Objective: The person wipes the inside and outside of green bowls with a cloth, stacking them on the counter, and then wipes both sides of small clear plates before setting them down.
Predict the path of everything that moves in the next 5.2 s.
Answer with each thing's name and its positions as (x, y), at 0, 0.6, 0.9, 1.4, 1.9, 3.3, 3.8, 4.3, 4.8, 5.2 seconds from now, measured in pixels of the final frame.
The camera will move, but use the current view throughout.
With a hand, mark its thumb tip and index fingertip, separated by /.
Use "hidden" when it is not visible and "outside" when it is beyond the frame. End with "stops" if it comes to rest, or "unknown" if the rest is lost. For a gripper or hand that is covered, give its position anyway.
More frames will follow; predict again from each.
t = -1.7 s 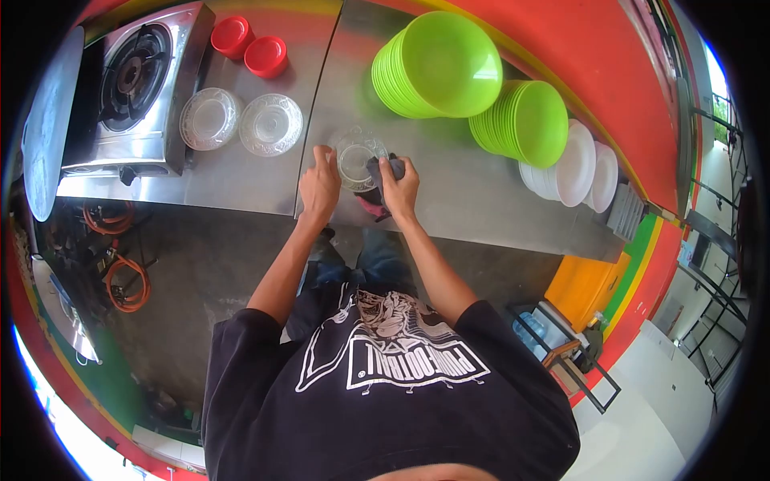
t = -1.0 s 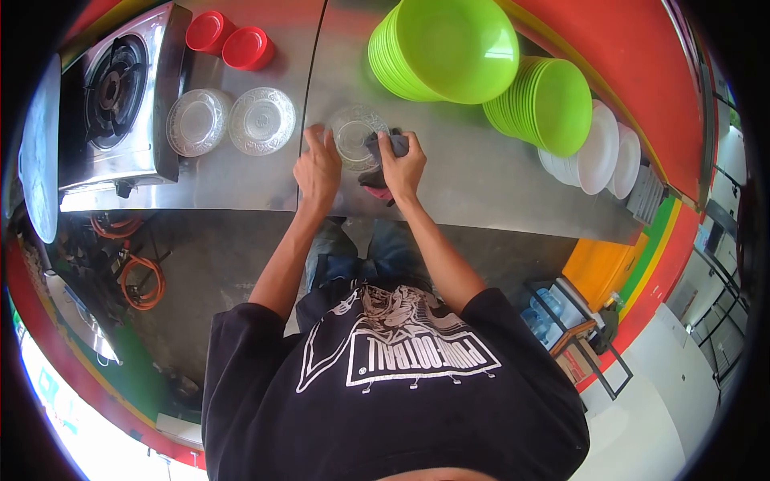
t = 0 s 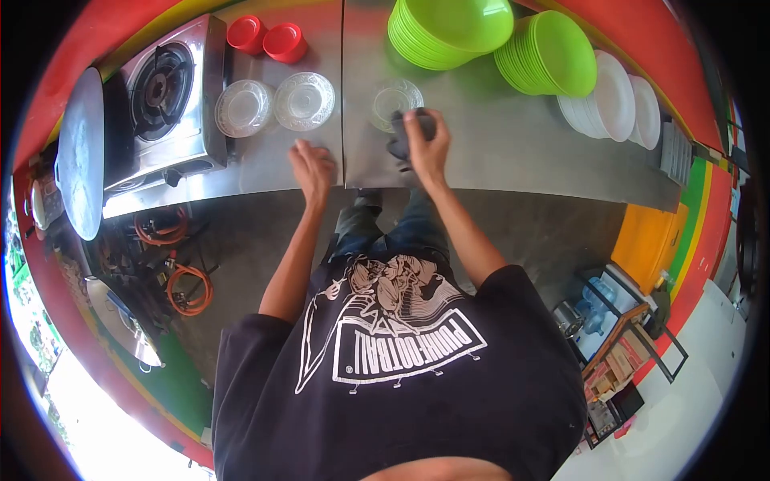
dark grey cloth: (407, 135) (341, 116) (340, 116) (395, 181) (428, 158) (358, 173) (370, 184) (394, 193) (393, 210) (388, 209)
small clear plate: (303, 101) (303, 101) (302, 104) (354, 164) (350, 192) (346, 214) (356, 214) (366, 210) (377, 210) (365, 209)
left hand: (305, 135)/(314, 141) (291, 119)/(285, 127) (289, 124)/(283, 131) (327, 173)/(328, 152) (313, 173)/(356, 139) (317, 192)/(345, 140) (310, 188)/(356, 134) (349, 181)/(380, 128) (358, 177)/(392, 130) (353, 176)/(375, 128)
right hand: (407, 113)/(415, 112) (325, 106)/(343, 102) (326, 109)/(340, 104) (383, 163)/(384, 161) (443, 149)/(447, 129) (352, 193)/(343, 168) (344, 194)/(351, 164) (389, 188)/(383, 165) (393, 228)/(395, 176) (373, 215)/(382, 177)

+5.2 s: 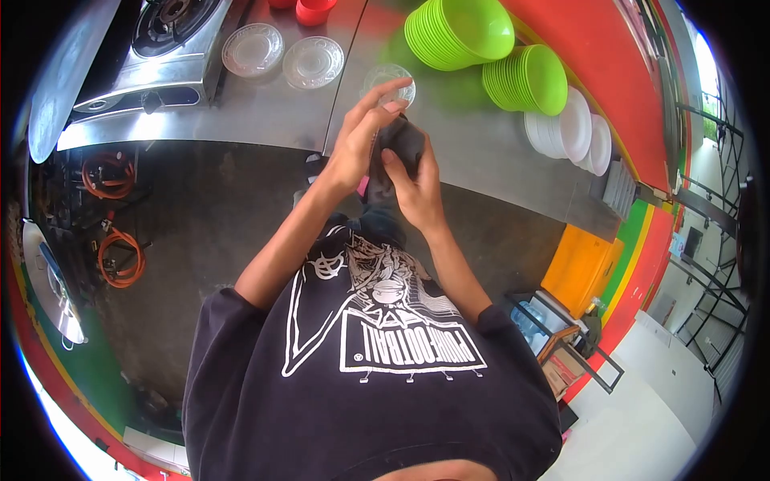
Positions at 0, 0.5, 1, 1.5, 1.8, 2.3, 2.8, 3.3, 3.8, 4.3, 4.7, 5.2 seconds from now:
dark grey cloth: (397, 154) (415, 123) (399, 148) (402, 154) (413, 149) (408, 164) (463, 177) (510, 187) (508, 173) (504, 154) stops
small clear plate: (383, 144) (391, 125) (386, 124) (397, 122) (409, 126) (417, 132) (464, 153) (477, 174) (472, 172) (483, 188) (480, 176) (476, 154)
left hand: (390, 106)/(406, 82) (394, 101)/(416, 83) (396, 98)/(412, 72) (408, 104)/(418, 73) (414, 108)/(430, 85) (411, 112)/(431, 92) (446, 112)/(461, 97) (447, 124)/(472, 135) (442, 127)/(464, 138) (475, 143)/(453, 164) (449, 133)/(446, 170) (451, 120)/(451, 148)
right hand: (385, 154)/(395, 126) (417, 124)/(422, 100) (383, 150)/(395, 122) (383, 150)/(399, 123) (395, 133)/(417, 109) (393, 170)/(411, 136) (438, 193)/(469, 151) (488, 207)/(507, 166) (496, 183)/(499, 146) (498, 146)/(493, 136) (505, 145)/(500, 133) (462, 185)/(466, 164)

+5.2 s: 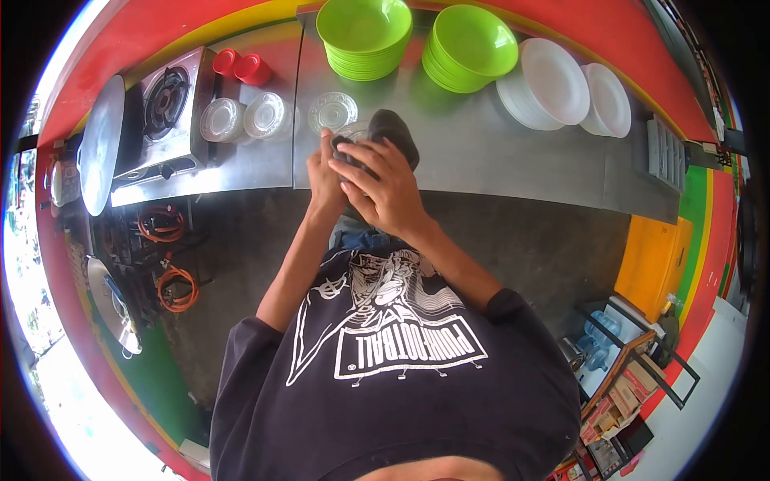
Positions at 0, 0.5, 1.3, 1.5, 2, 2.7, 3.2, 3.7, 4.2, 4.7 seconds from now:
dark grey cloth: (385, 138) (380, 169) (352, 133) (349, 137) (351, 138) (334, 147) (286, 139) (290, 141) (293, 144) (325, 157)
small clear plate: (354, 150) (350, 157) (322, 127) (318, 116) (322, 107) stops
small clear plate: (263, 114) (263, 114) (263, 114) (263, 114) (263, 114) (263, 114) (268, 115) (267, 117) (268, 117) (273, 132)
left hand: (327, 128)/(353, 152) (313, 144)/(341, 174) (316, 138)/(321, 135) (312, 125)/(312, 115) (317, 124)/(309, 107) (255, 137)/(268, 146) (257, 124)/(249, 129) (259, 128)/(246, 130) (259, 134)/(244, 124) (243, 122)/(282, 100)
right hand: (345, 185)/(334, 164) (398, 131)/(382, 131) (361, 111)/(362, 112) (347, 118)/(358, 118) (350, 119)/(361, 120) (341, 129)/(351, 131) (271, 129)/(292, 123) (277, 128)/(297, 125) (284, 129)/(296, 124) (320, 130)/(327, 125)

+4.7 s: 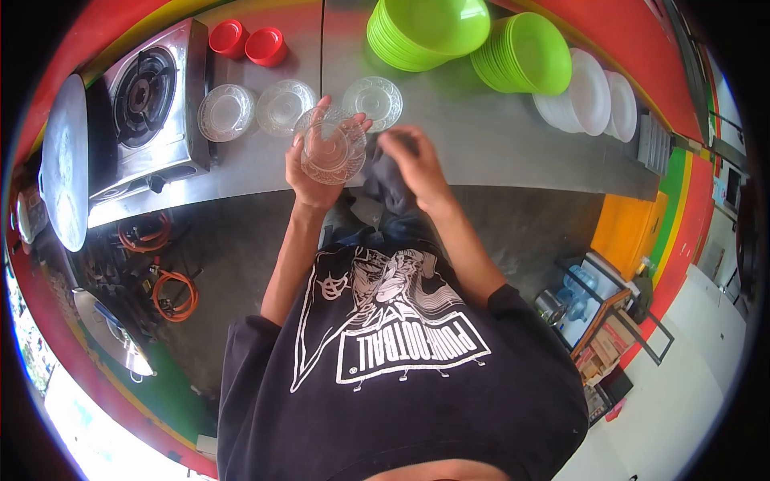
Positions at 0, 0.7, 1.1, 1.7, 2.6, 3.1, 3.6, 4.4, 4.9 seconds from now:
dark grey cloth: (390, 172) (402, 173) (396, 161) (407, 184) (378, 212) (360, 196) (411, 225) (376, 201) (372, 195)
small clear plate: (330, 144) (392, 175) (389, 207) (395, 215) (367, 205) (355, 209) (379, 218) (368, 240) (358, 236)
left hand: (296, 136)/(330, 100) (361, 166)/(381, 121) (353, 190)/(373, 140) (351, 196)/(377, 137) (324, 209)/(330, 138) (302, 208)/(323, 144) (312, 175)/(351, 173) (334, 188)/(357, 203) (336, 181)/(340, 215)
right hand: (384, 142)/(386, 133) (408, 201)/(400, 173) (394, 185)/(391, 163) (402, 201)/(403, 186) (387, 227)/(378, 211) (379, 209)/(365, 191) (384, 240)/(408, 208) (354, 202)/(360, 190) (362, 192)/(360, 186)

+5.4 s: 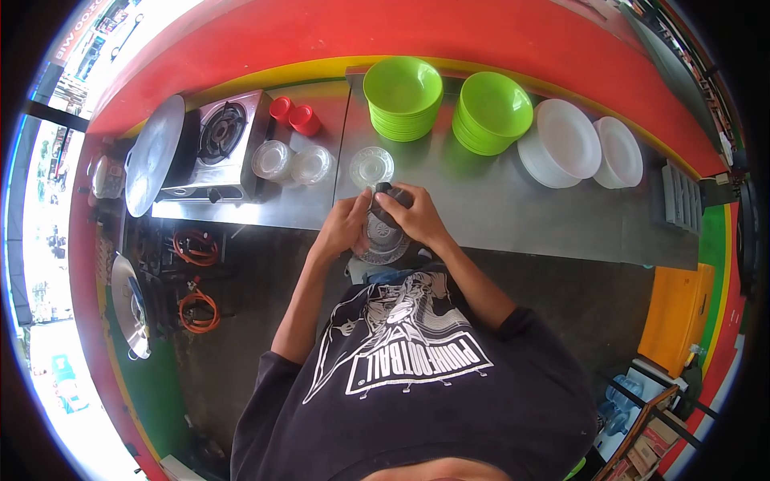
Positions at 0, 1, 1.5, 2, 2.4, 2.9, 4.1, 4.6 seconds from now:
dark grey cloth: (391, 202) (390, 204) (421, 209) (404, 206) (415, 224) (412, 186) (415, 184) (423, 199)
small clear plate: (380, 234) (383, 233) (379, 222) (376, 207) (395, 201) (390, 172) stops
left hand: (365, 188)/(367, 223) (363, 192)/(368, 221) (362, 196)/(379, 196) (347, 182)/(367, 195) (398, 203)/(394, 197) (370, 173)/(365, 154) (370, 168)/(368, 152) (315, 174)/(306, 187)
right hand: (379, 196)/(383, 200) (377, 203)/(386, 200) (372, 207)/(379, 188) (401, 194)/(399, 196) (414, 188)/(402, 192) (409, 175)/(418, 173) (411, 171)/(419, 172) (423, 193)/(434, 186)

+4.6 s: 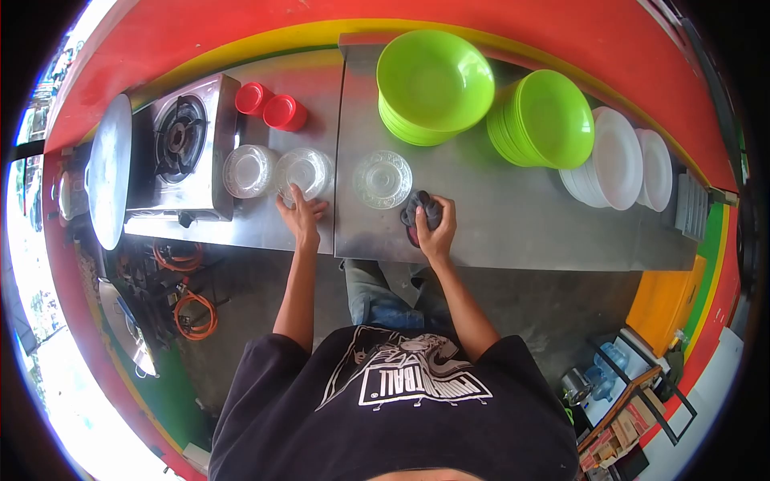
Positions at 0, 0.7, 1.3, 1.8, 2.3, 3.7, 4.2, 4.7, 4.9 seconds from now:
dark grey cloth: (420, 214) (438, 221) (372, 229) (344, 251) (364, 277) (357, 294) (379, 282) (364, 299) (363, 285)
small clear plate: (303, 174) (300, 189) (345, 265) (348, 271) (347, 278) (345, 285) (351, 283) (352, 300) (349, 317)
left hand: (292, 185)/(285, 194) (290, 202)/(296, 197) (314, 249)/(335, 215) (326, 240)/(353, 213) (334, 252)/(358, 212) (322, 261)/(349, 221) (321, 260)/(354, 229) (321, 279)/(357, 242) (327, 289)/(354, 251)
right hand: (420, 208)/(433, 198) (456, 198)/(458, 190) (360, 235)/(372, 221) (360, 257)/(341, 245) (354, 279)/(353, 261) (358, 306)/(351, 285) (384, 302)/(369, 294) (356, 303)/(350, 290) (360, 289)/(358, 276)

